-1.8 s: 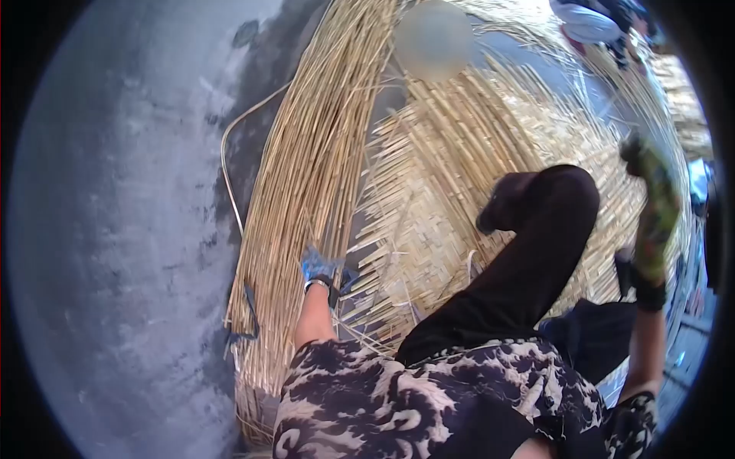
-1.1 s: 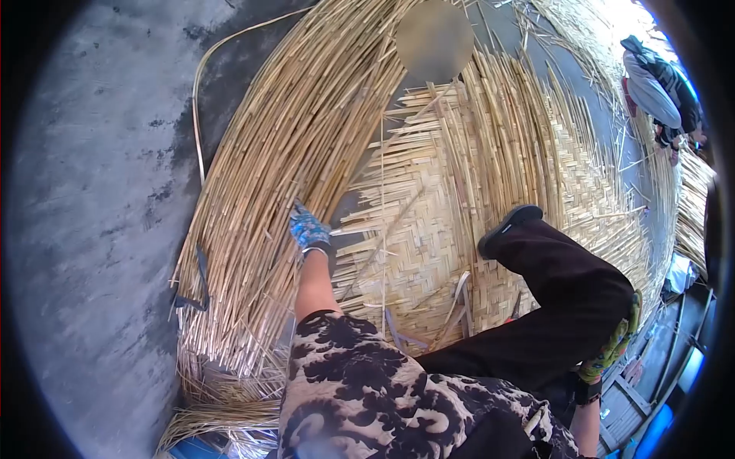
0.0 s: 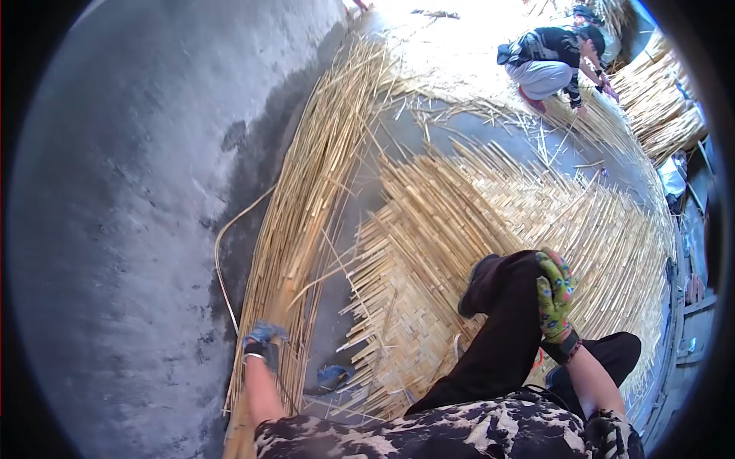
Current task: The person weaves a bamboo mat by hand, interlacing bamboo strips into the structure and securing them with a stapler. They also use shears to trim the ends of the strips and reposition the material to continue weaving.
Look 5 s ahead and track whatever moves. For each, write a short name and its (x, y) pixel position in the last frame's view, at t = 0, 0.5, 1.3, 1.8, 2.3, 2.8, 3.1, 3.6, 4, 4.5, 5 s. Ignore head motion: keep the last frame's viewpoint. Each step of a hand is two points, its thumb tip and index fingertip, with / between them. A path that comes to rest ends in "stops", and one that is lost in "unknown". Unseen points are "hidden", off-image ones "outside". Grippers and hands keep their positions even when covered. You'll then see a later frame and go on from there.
bundle of bamboo strips: (293, 270) (212, 186) (598, 264) (526, 327) (502, 315) (496, 278) (481, 229) stops
bent bamboo strip: hidden hidden hidden (476, 303) (437, 337) (569, 301) (514, 308) (151, 132) (277, 200) hidden hidden
thin bamboo sliver: hidden hidden hidden hidden hidden hidden hidden hidden hidden (380, 168) (245, 138)
left hand: (282, 335)/(281, 334) (176, 219)/(174, 222) (612, 314)/(607, 315) (550, 331)/(546, 332) (536, 375)/(534, 376) (638, 311)/(641, 249) (532, 343)/(557, 307) (169, 172)/(159, 156) (391, 213)/(375, 194) (378, 196)/(376, 201) (209, 211)/(215, 206)
right hand: (544, 282)/(543, 260) (560, 291)/(562, 272) (608, 313)/(614, 285) (587, 355)/(589, 343) (561, 372)/(572, 357) (569, 370)/(581, 352) (603, 349)/(601, 338) (611, 348)/(617, 323) (629, 348)/(626, 344) (623, 365)/(611, 368) (624, 353)/(615, 354)

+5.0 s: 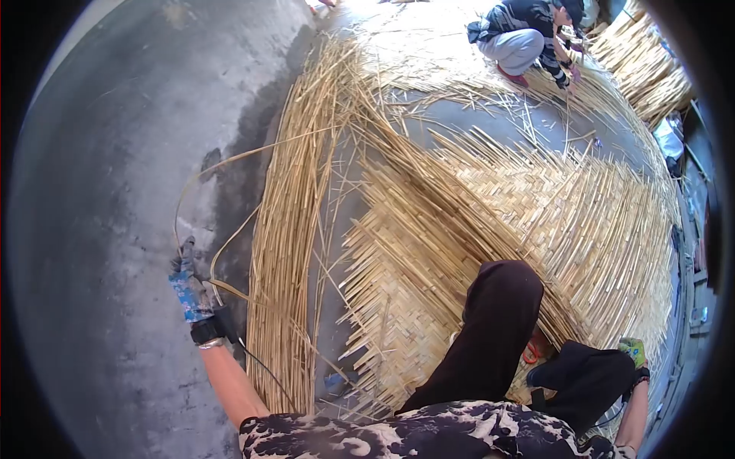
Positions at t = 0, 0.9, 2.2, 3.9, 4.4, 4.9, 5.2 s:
bundle of bamboo strips: (459, 212) (459, 212) (530, 330) (538, 326) stops
long bamboo strip: hidden hidden hidden (595, 302) (615, 269) (614, 336) (596, 327)
left hand: (184, 246)/(189, 241) (276, 132)/(259, 112) (554, 296)/(546, 292) (548, 229)/(536, 223) (610, 44)/(602, 21) (591, 313)/(587, 310) (586, 317)/(583, 315)
right hand: (633, 336)/(624, 337) (664, 383)/(664, 365) (581, 354)/(584, 347) (630, 419)/(633, 414) (637, 418)/(640, 410) (632, 361)/(637, 353) (609, 340)/(608, 335)

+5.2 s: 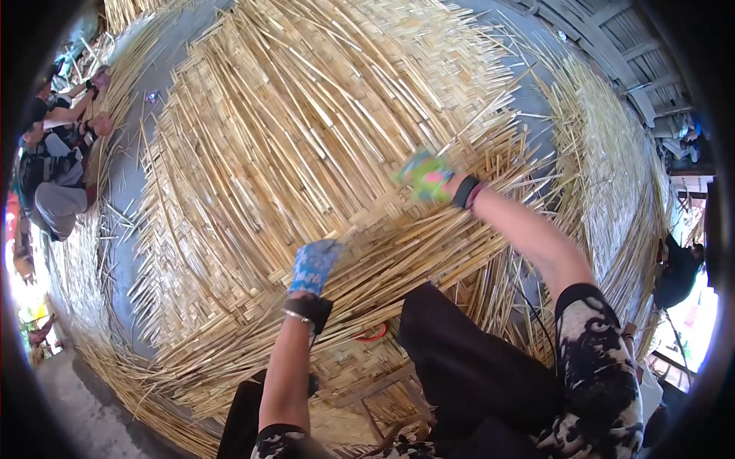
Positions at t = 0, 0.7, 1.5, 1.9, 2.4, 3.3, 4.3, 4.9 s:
long bamboo strip: (367, 218) (308, 262) (297, 287) (304, 277) (295, 286) (285, 284) (287, 265) (337, 158)
left hand: (338, 249)/(334, 246) (283, 278)/(284, 274) (294, 287)/(291, 280) (293, 280)/(294, 278) (293, 285)/(294, 284) (279, 289)/(278, 291) (336, 222)/(341, 190) (290, 222)/(282, 224)
right hand: (409, 180)/(400, 177) (370, 220)/(367, 214) (332, 256)/(328, 261) (326, 271)/(324, 264) (331, 278)/(325, 268) (325, 239)/(317, 254) (369, 262)/(357, 255) (373, 209)/(361, 204)

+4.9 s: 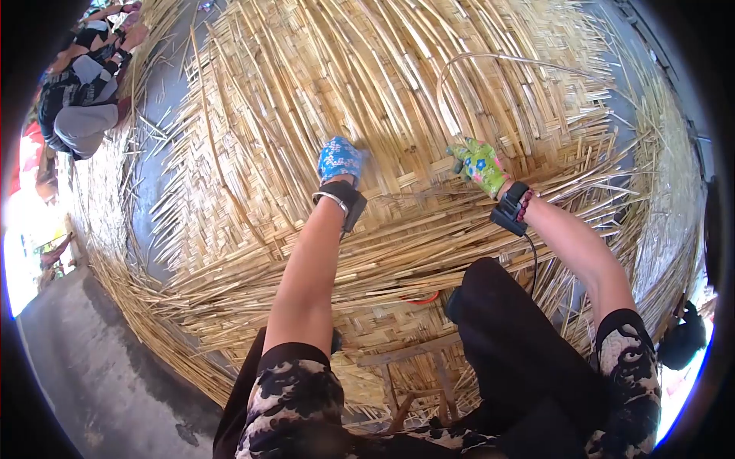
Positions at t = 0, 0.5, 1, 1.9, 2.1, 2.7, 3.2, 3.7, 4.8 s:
long bamboo strip: (442, 92) (390, 61) (391, 51) (255, 174) (244, 190) (243, 149) (238, 136) (212, 180) (206, 202)
left hand: (362, 152)/(350, 153) (375, 164)/(372, 164) (370, 171)/(366, 165) (262, 202)/(268, 197) (247, 228)/(251, 225) (348, 166)/(343, 160) (337, 150)/(335, 143) (290, 198)/(284, 196) (363, 189)/(354, 189)
right hand: (461, 161)/(448, 152) (413, 116)/(405, 118) (409, 121)/(406, 119) (431, 138)/(428, 130) (424, 140)/(417, 133) (418, 131)/(418, 132) (414, 131)/(407, 120) (428, 132)/(430, 123) (377, 183)/(363, 174)

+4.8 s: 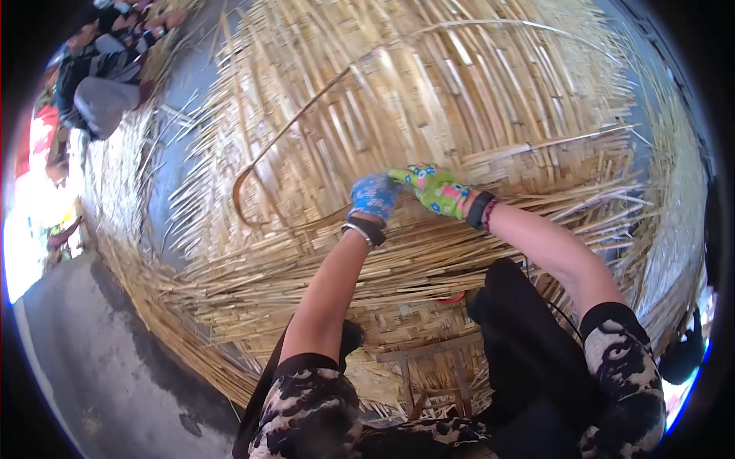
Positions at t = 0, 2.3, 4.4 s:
long bamboo strip: (239, 189) (353, 93) (263, 235)
left hand: (402, 187)/(392, 187) (291, 146)/(292, 138) (204, 254)/(201, 254)
right hand: (417, 182)/(404, 172) (385, 172)/(389, 161) (397, 159)/(387, 160)

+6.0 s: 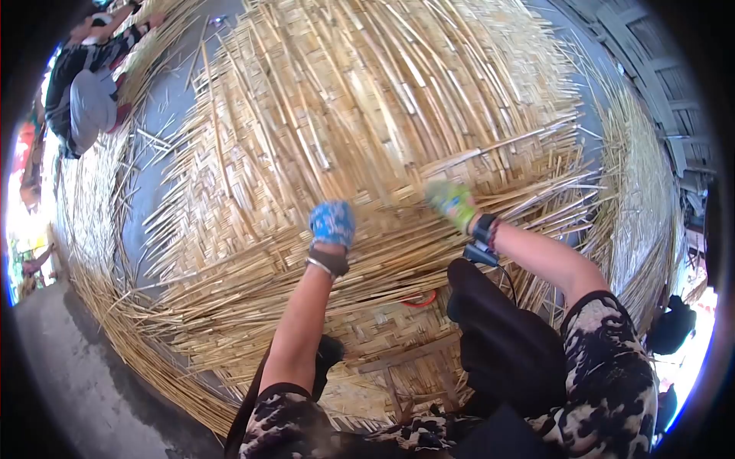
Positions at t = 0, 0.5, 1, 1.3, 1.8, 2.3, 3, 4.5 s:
long bamboo strip: (385, 201) (442, 167) (466, 158) (470, 162) hidden hidden hidden hidden
left hand: (344, 213)/(341, 190) outside (442, 152)/(441, 145) (450, 171)/(441, 168) (428, 151)/(420, 151) (425, 146)/(418, 147) (415, 136)/(416, 137) (408, 161)/(415, 145)
right hand: (430, 198)/(426, 190) (489, 145)/(486, 141) (489, 150)/(483, 146) (518, 114)/(511, 111) (468, 138)/(466, 119) (471, 143)/(469, 127) (471, 139)/(467, 122) (506, 92)/(496, 88)

